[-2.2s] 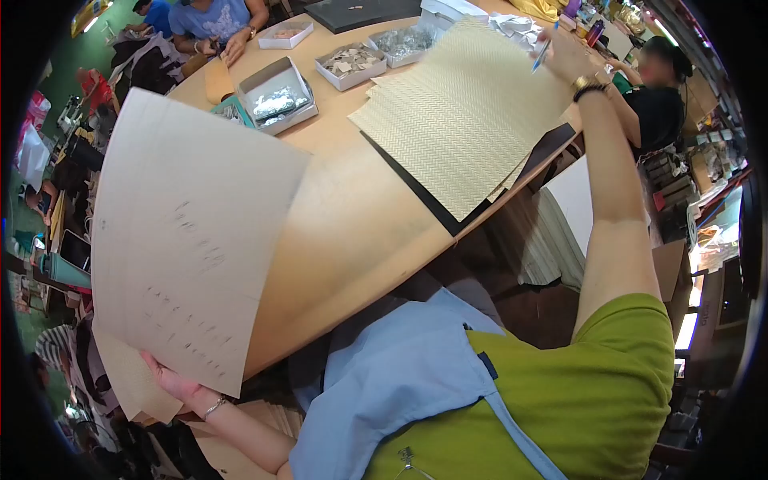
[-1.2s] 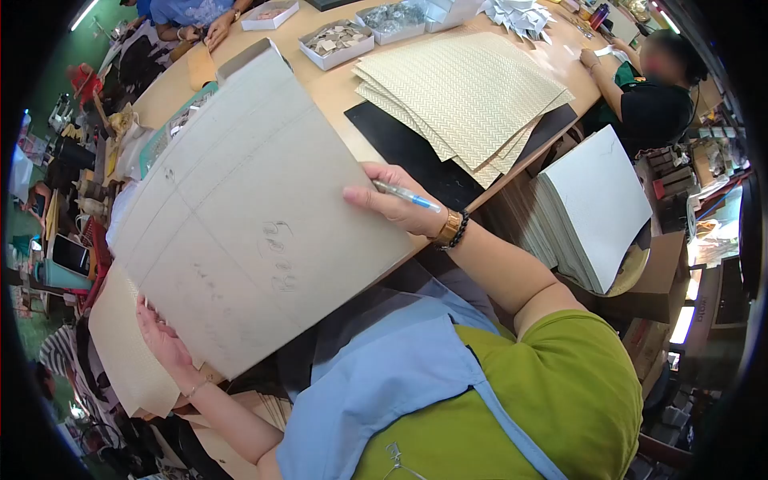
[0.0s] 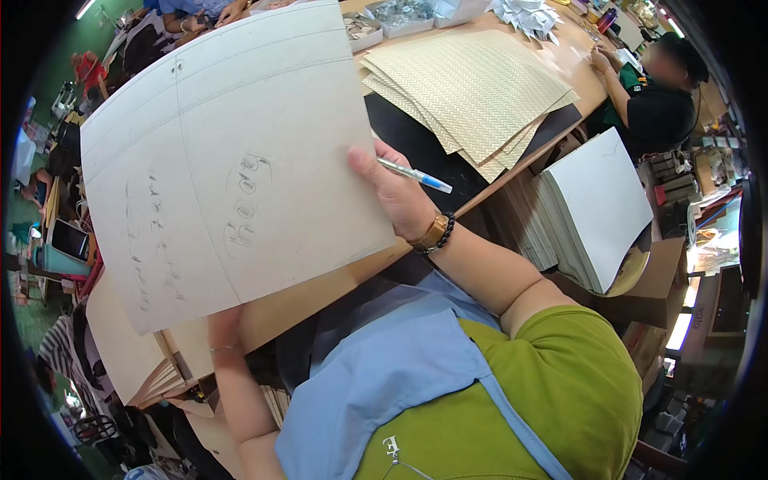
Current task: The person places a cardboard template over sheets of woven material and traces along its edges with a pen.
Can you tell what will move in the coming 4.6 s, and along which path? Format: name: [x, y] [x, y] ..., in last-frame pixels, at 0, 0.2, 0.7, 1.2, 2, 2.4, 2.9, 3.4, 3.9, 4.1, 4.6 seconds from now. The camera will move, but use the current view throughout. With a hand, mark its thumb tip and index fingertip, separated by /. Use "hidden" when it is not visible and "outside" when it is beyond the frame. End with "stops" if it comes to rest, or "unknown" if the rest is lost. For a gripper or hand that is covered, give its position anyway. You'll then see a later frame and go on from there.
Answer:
cardboard template with handwriting: [228, 168] [222, 186] [270, 231] [275, 232] [253, 233] [260, 260] [278, 237] [261, 231] [267, 229] stops
blue ballpoint pen: [414, 175] [399, 182] [388, 183] [525, 157] [433, 173] [389, 213] [433, 186] [378, 173] [343, 117] [336, 126] [334, 125]
cream woven sheet: [239, 317] [271, 317] hidden hidden hidden [268, 232] stops
left hand: [247, 272]/[228, 254] [250, 255]/[232, 243] [164, 297]/[186, 264] [171, 282]/[197, 257] [148, 300]/[167, 268] [180, 300]/[199, 280] [202, 276]/[208, 259] [200, 260]/[169, 246] [204, 260]/[175, 242] stops
right hand: [352, 148]/[330, 143] [332, 161]/[313, 156] [359, 195]/[360, 161] [515, 151]/[509, 140] [401, 182]/[402, 137] [362, 210]/[358, 174] [404, 185]/[399, 146] [356, 188]/[354, 153] [323, 135]/[322, 109] [321, 149]/[318, 121] [319, 149]/[320, 121]

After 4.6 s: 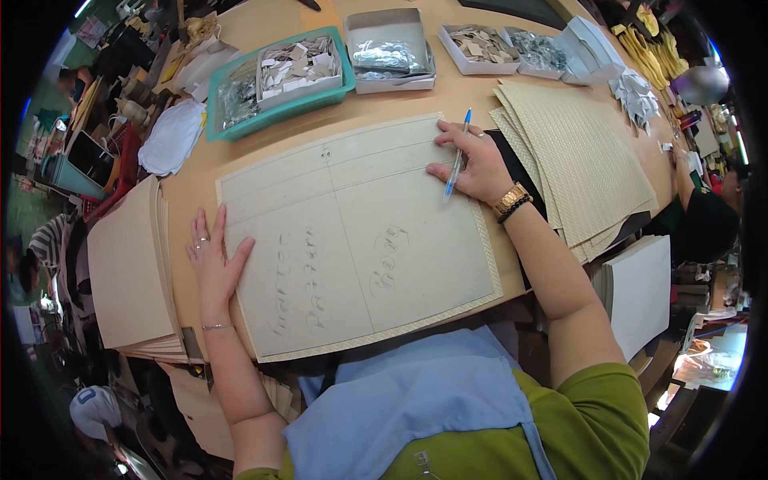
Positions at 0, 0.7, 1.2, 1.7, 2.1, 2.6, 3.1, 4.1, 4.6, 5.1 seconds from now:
cardboard template with handwriting: [348, 238] [350, 237] [356, 234] [351, 235] [353, 236] [359, 225] stops
blue ballpoint pen: [457, 154] [458, 151] [457, 155] [458, 153] [457, 153] [457, 153] [389, 103] [221, 156] [223, 163] [327, 122]
right hand: [432, 172]/[442, 141] [432, 170]/[441, 142] [434, 169]/[437, 141] [434, 167]/[441, 141] [432, 167]/[442, 141] [432, 166]/[440, 141] [374, 89]/[355, 92] [212, 182]/[221, 175] [213, 187]/[220, 180] [294, 138]/[295, 131]

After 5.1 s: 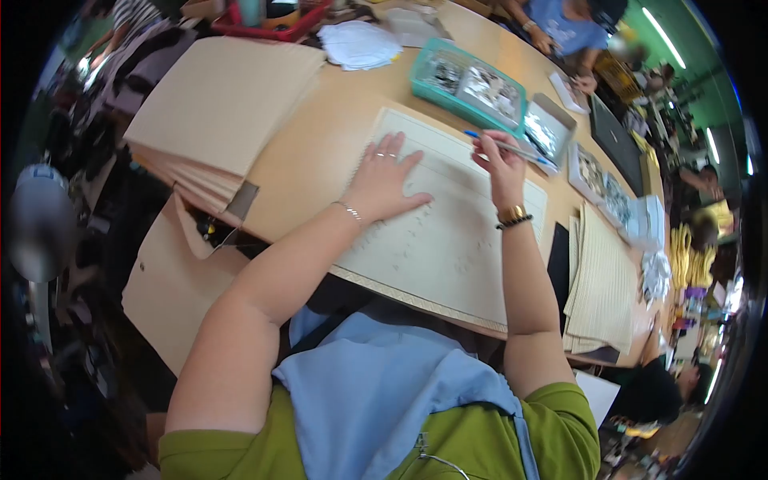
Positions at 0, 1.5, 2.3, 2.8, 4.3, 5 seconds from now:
blue ballpoint pen: [510, 148] [571, 200] [564, 188] [506, 149] stops
left hand: [425, 198]/[416, 151] [518, 250]/[533, 205] [446, 216]/[463, 158] [426, 221]/[442, 168] stops
right hand: [484, 137]/[483, 133] [556, 197]/[556, 198] [547, 180]/[543, 180] [487, 153]/[487, 155] stops

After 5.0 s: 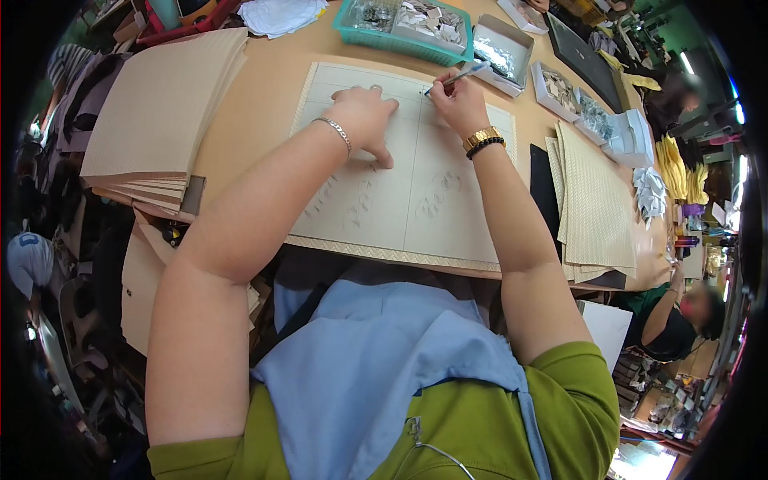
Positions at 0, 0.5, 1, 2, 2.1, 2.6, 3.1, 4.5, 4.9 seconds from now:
cardboard template with handwriting: [408, 166] [408, 166] [408, 166] [408, 166] [408, 166] [408, 166] [402, 164] [322, 99] [322, 104]
blue ballpoint pen: [456, 78] [422, 164] [375, 241] [520, 271] [514, 272] [512, 267] [515, 233] [670, 223] [609, 232]
cream woven sheet: [408, 168] [408, 168] [408, 168] [408, 168] [408, 168] [408, 168] [408, 168] [603, 205] [593, 212]
left hand: [379, 164]/[385, 109] [378, 163]/[384, 109] [379, 165]/[382, 111] [377, 160]/[390, 102] [377, 160]/[390, 102] [379, 162]/[390, 102] [374, 162]/[365, 104] [214, 136]/[242, 124] [215, 136]/[246, 124]
right hand: [434, 84]/[438, 86] [387, 172]/[384, 168] [346, 249]/[339, 243] [496, 267]/[496, 267] [490, 269]/[491, 267] [484, 266]/[487, 265] [503, 229]/[509, 211] [672, 210]/[675, 207] [595, 221]/[614, 226]

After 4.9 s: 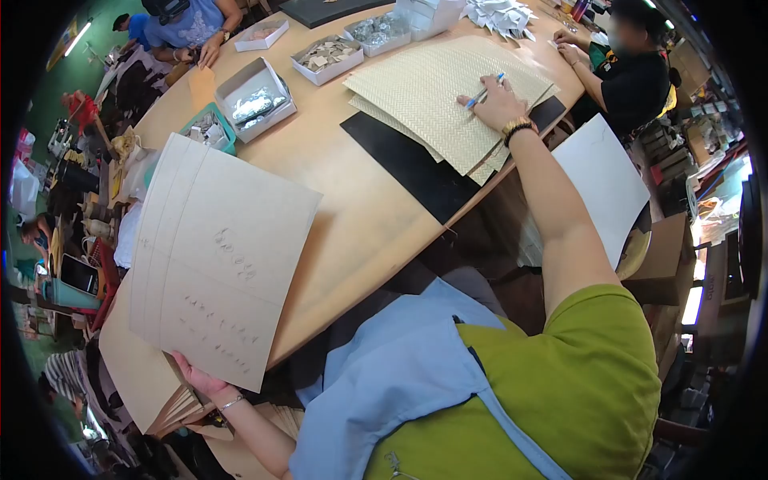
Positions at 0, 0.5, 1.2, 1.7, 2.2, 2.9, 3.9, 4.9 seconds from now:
cardboard template with handwriting: [216, 258] [241, 253] [234, 240] [226, 238] [223, 218] [242, 286] stops
blue ballpoint pen: [485, 92] [385, 200] [379, 229] [383, 227] [403, 194] [465, 143] [398, 196] [359, 262]
cream woven sheet: [450, 98] [448, 94] [448, 94] [448, 94] [448, 94] [448, 94] [345, 213] [333, 226]
cream woven sheet: [137, 370] [137, 370] [138, 364] [136, 364] [186, 327] [297, 254] [254, 282] [254, 282]
left hand: [173, 352]/[181, 327] [172, 351]/[180, 322] [176, 355]/[147, 355] [162, 353]/[154, 359] [185, 342]/[204, 329] [226, 298]/[254, 284] [296, 306]/[291, 294] [310, 307]/[293, 286]
right hand: [459, 102]/[485, 82] [348, 207]/[336, 186] [314, 232]/[306, 228] [315, 230]/[306, 225] [337, 189]/[315, 187] [446, 155]/[454, 121] [377, 179]/[355, 189] [334, 290]/[330, 285]

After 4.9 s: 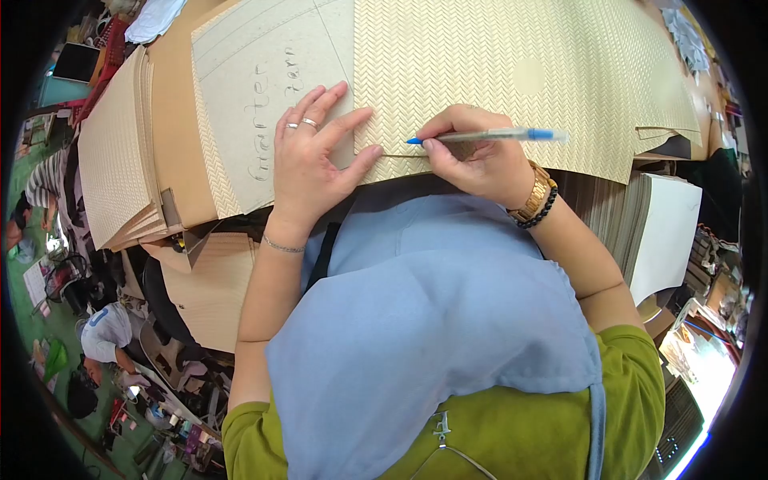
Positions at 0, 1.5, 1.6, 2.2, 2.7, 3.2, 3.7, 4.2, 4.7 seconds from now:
cardboard template with handwriting: [282, 84] [282, 84] [282, 84] [376, 45] [359, 51] [357, 48] [369, 51] stops
blue ballpoint pen: [486, 136] [664, 66] [624, 55] [575, 43] [535, 64] [529, 27] outside stops
cream woven sheet: [492, 72] [633, 46] stops
left hand: [372, 149]/[365, 112] [260, 129]/[219, 92] [248, 140]/[202, 100] [311, 110]/[242, 75] [246, 68]/[213, 48] [249, 62]/[214, 44] stops
right hand: [430, 148]/[426, 138] [644, 48]/[664, 44] [597, 38]/[611, 21] [535, 21]/[535, 4] [507, 51]/[522, 14] [499, 30]/[514, 2] outside outside outside

